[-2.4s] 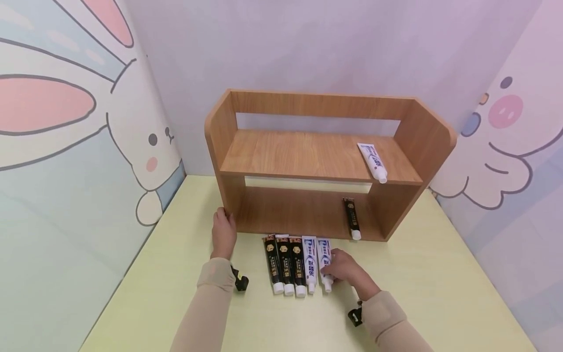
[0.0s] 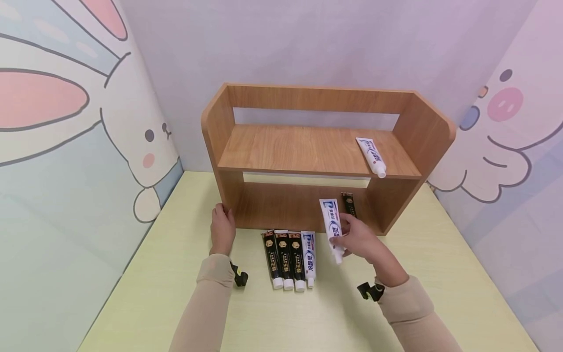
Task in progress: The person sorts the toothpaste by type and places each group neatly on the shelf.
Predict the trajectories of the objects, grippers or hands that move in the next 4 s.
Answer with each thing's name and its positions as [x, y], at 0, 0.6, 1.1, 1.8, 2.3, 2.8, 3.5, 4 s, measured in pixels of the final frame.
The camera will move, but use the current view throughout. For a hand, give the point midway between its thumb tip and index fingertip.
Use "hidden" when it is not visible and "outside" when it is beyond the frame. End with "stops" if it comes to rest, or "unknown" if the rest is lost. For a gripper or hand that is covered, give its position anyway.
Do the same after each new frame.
white toothpaste tube: [333, 229] [335, 219] [336, 212] [338, 193] [337, 178] [335, 164] [331, 154] [327, 153]
right hand: [336, 231] [338, 221] [340, 215] [342, 193] [340, 176] [338, 162] [335, 154] [330, 151]

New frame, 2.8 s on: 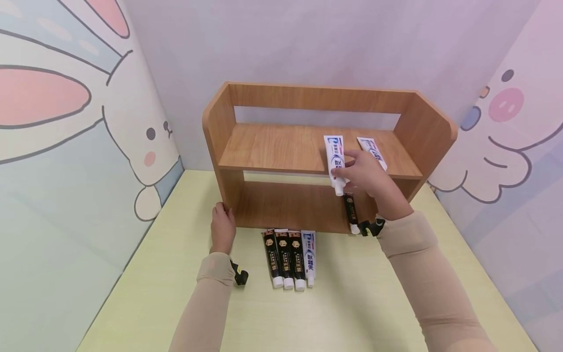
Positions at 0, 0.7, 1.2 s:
white toothpaste tube: [336, 163] [332, 153] [328, 152]
right hand: [339, 161] [336, 153] [331, 151]

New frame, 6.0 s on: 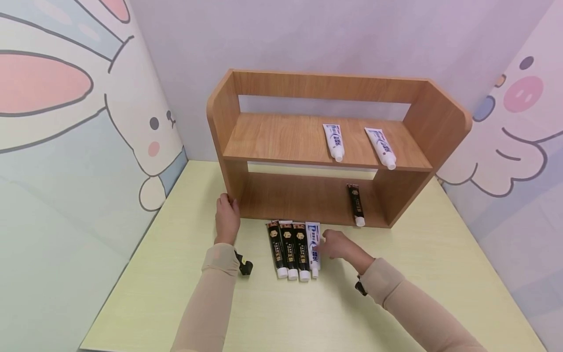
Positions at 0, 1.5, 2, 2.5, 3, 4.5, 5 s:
white toothpaste tube: [313, 248] [314, 248] [314, 248] [318, 248] [319, 244] [313, 231] [309, 226]
right hand: [320, 245] [316, 255] [316, 254] [320, 252] [321, 248] [314, 233] [312, 228]

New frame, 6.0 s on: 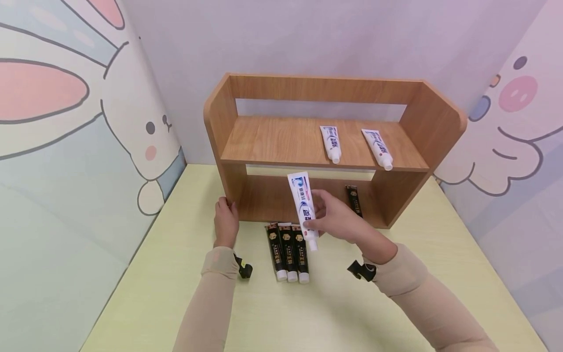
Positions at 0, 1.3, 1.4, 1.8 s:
white toothpaste tube: [304, 208] [298, 172] [297, 169] [295, 161]
right hand: [308, 209] [299, 170] [299, 167] [296, 160]

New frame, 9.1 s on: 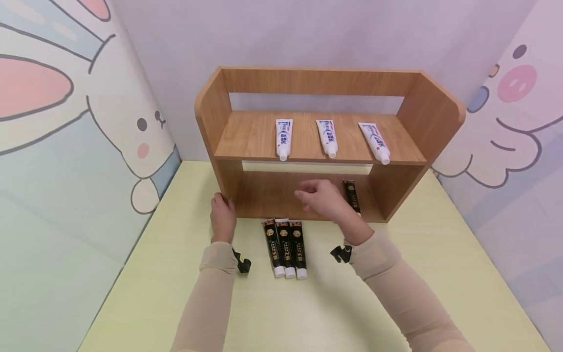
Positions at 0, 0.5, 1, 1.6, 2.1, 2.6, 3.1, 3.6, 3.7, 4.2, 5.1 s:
black toothpaste tube: [298, 248] [298, 248] [298, 248] [298, 248] [298, 248] [299, 248] [299, 248] [301, 249] [301, 248] [303, 250] [309, 239]
right hand: [298, 190] [298, 205] [300, 218] [302, 236] [302, 245] [299, 253] [299, 254] [302, 253] [303, 253] [305, 253] [312, 242]

